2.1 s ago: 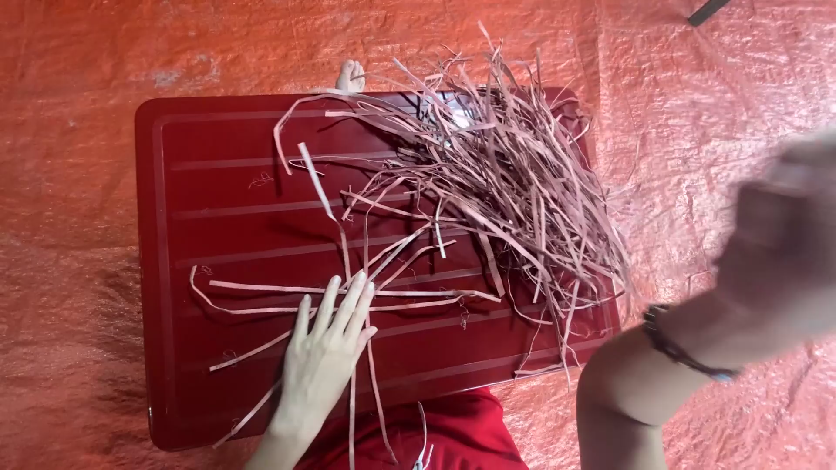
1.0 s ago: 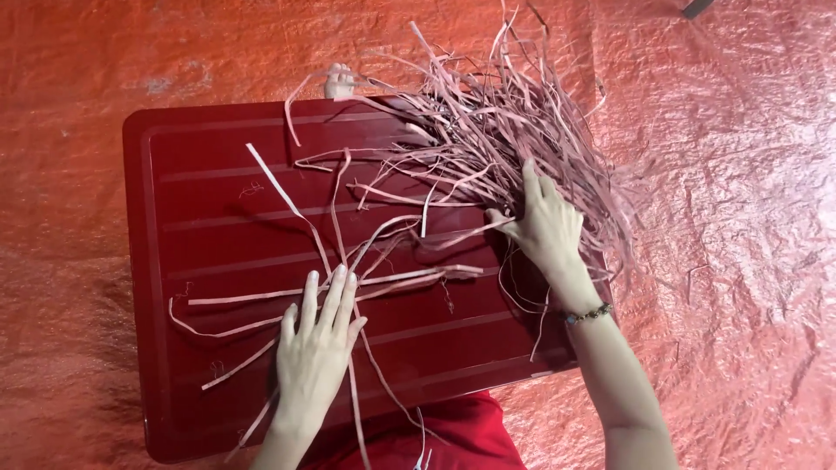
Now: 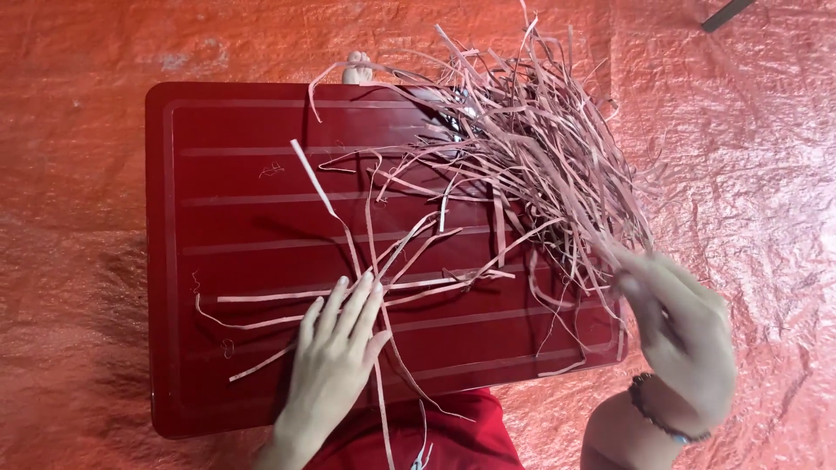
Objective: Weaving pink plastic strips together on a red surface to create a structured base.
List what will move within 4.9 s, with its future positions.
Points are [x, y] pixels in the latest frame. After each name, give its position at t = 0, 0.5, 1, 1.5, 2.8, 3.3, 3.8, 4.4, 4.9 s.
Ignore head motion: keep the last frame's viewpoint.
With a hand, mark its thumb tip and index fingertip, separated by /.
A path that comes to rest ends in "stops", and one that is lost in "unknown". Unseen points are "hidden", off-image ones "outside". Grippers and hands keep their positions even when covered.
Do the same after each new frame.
single long pink plastic strip: hidden [300, 353] [252, 328] [281, 328] [387, 290] [387, 296] [436, 270] [490, 265] [480, 263]
left hand: [389, 335]/[379, 287] [314, 350]/[338, 332] [213, 327]/[224, 307] [278, 331]/[284, 303] [343, 313]/[364, 291] stops
right hand: [624, 286]/[610, 253] [406, 356]/[406, 351] [528, 271]/[512, 264] [547, 290]/[561, 263] [399, 300]/[410, 305] [401, 305]/[416, 318] [445, 291]/[432, 276] [512, 292]/[496, 266] [495, 279]/[475, 265]

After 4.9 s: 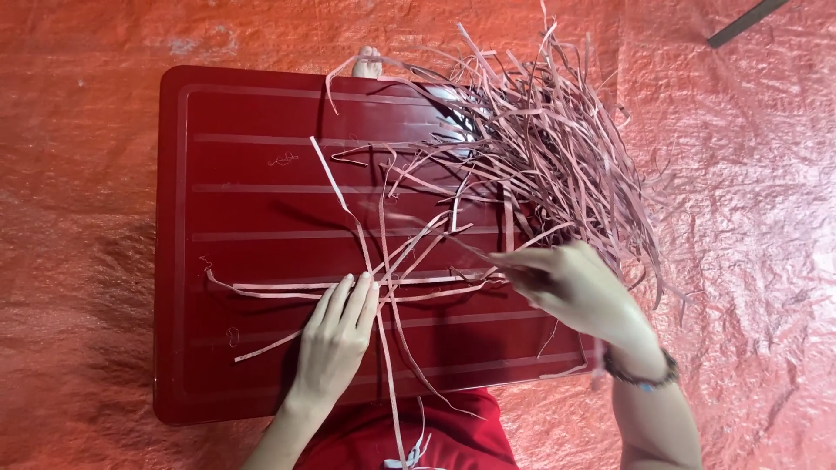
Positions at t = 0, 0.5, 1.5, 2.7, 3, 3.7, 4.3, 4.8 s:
single long pink plastic strip: [494, 261] [403, 253] [387, 260] [350, 269] stops
left hand: [355, 306]/[374, 283] [360, 306]/[375, 279] [362, 307]/[376, 291] [373, 308]/[376, 286] [368, 307]/[375, 287] [375, 302]/[387, 276] [398, 283]/[408, 259] [399, 283]/[410, 275]
right hand: [508, 277]/[489, 263] [421, 256]/[407, 258] [444, 260]/[437, 261] [412, 264]/[407, 266] [414, 264]/[408, 267] [412, 267]/[409, 266] [438, 282]/[427, 256] [467, 242]/[450, 241]

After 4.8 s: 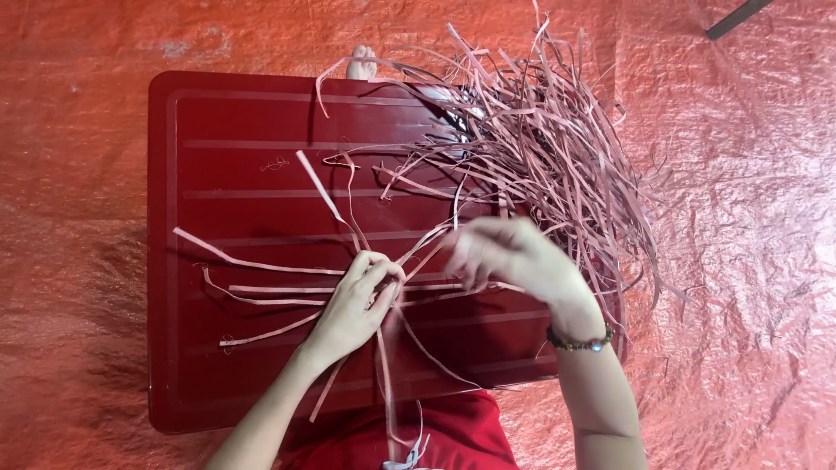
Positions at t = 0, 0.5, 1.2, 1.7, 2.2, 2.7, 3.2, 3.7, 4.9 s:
single long pink plastic strip: [346, 273] [343, 274] [344, 274] [343, 273] [343, 272] [340, 274] [340, 274] [334, 277] [331, 280]
left hand: [394, 287]/[405, 279] [391, 281]/[403, 279] [392, 275]/[402, 274] [395, 281]/[406, 271] [392, 286]/[401, 259] [367, 301]/[372, 272] [372, 306]/[372, 270] [372, 305]/[371, 277] [370, 268]/[386, 266]
right hand: [460, 246]/[443, 245] [431, 247]/[437, 253] [429, 315]/[434, 325] [430, 296]/[418, 268] [432, 287]/[428, 271] [391, 301]/[394, 269] [389, 302]/[391, 272] [393, 301]/[389, 276] [384, 280]/[378, 276]

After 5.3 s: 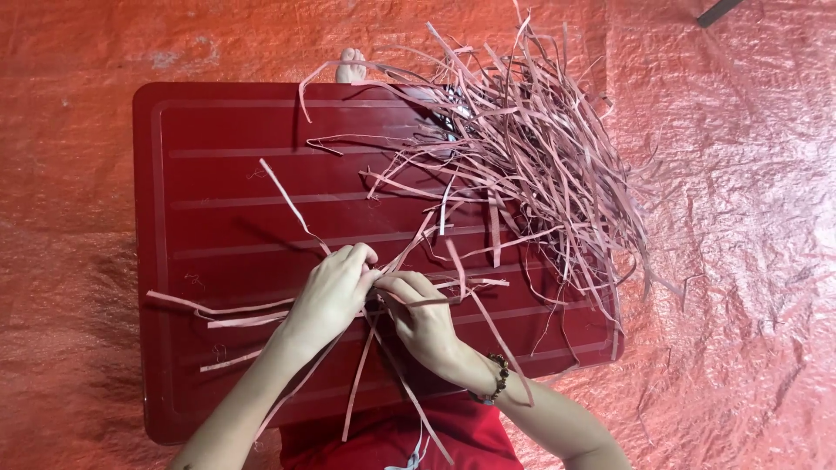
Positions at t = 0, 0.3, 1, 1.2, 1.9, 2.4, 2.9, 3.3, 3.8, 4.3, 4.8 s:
left hand: [373, 272]/[373, 264] [376, 271]/[369, 268] [376, 277]/[372, 277] [373, 276]/[373, 276] [363, 289]/[373, 292] [368, 289]/[368, 316] [339, 306]/[378, 280] [359, 319]/[355, 288] [348, 315]/[355, 287] [351, 309]/[358, 289] [363, 320]/[359, 287]
right hand: [384, 292]/[374, 289] [385, 295]/[375, 287] [387, 291]/[379, 286] [386, 289]/[378, 286] [382, 286]/[376, 284] [378, 286]/[374, 281] [374, 292]/[379, 289] [377, 294]/[373, 280] [375, 306]/[370, 282] [378, 300]/[371, 288] [385, 310]/[382, 285]

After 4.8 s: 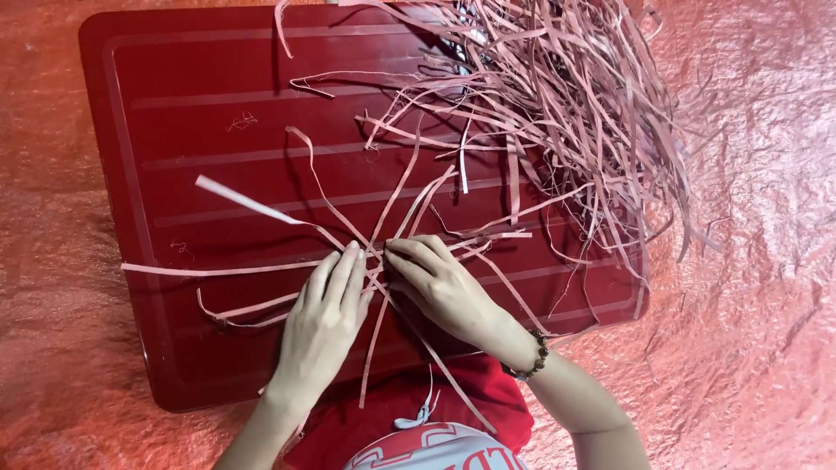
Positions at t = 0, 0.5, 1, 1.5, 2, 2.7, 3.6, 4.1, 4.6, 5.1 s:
left hand: [366, 290]/[360, 255] [364, 280]/[361, 252] [364, 284]/[362, 253] [364, 283]/[365, 257] [356, 264]/[374, 246] [363, 264]/[373, 250] [347, 266]/[365, 253] [345, 259]/[365, 252] [349, 262]/[363, 252] [346, 270]/[351, 245]
right hand: [389, 280]/[385, 253] [391, 274]/[387, 254] [403, 274]/[407, 242] [404, 273]/[405, 248] [405, 274]/[396, 257] [404, 271]/[394, 260] [381, 281]/[388, 259] [384, 280]/[390, 257] [387, 281]/[389, 261] [392, 295]/[395, 268]

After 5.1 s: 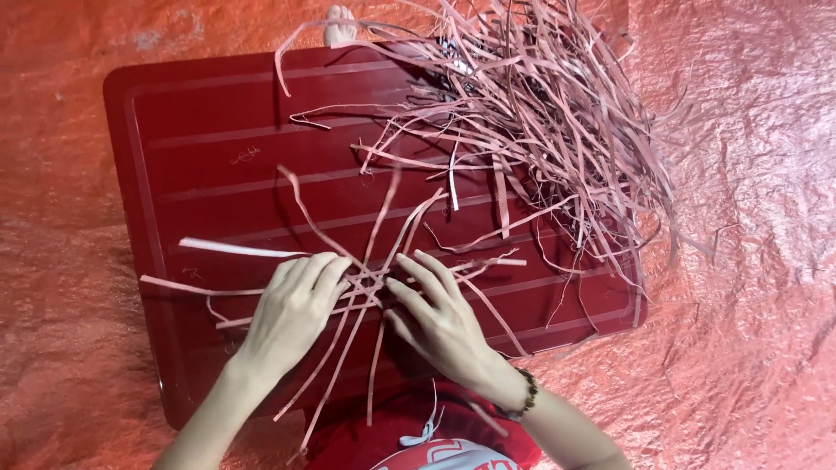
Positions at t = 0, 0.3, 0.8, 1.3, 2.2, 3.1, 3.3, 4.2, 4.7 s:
single long pink plastic strip: [310, 287] [313, 288] [314, 288] [318, 287] [327, 281] [328, 280] [327, 281] stops
left hand: [345, 285]/[348, 261] [347, 287]/[348, 277] [342, 292]/[354, 278] [347, 290]/[362, 277] [390, 317]/[365, 276] [387, 314]/[365, 278] [386, 313]/[365, 276] [368, 310]/[362, 279] [369, 299]/[363, 278]
right hand: [387, 306]/[388, 280] [415, 299]/[410, 288] [407, 301]/[400, 294] [407, 295]/[397, 288] [400, 298]/[399, 280] [401, 299]/[398, 280] [399, 297]/[399, 281] stops

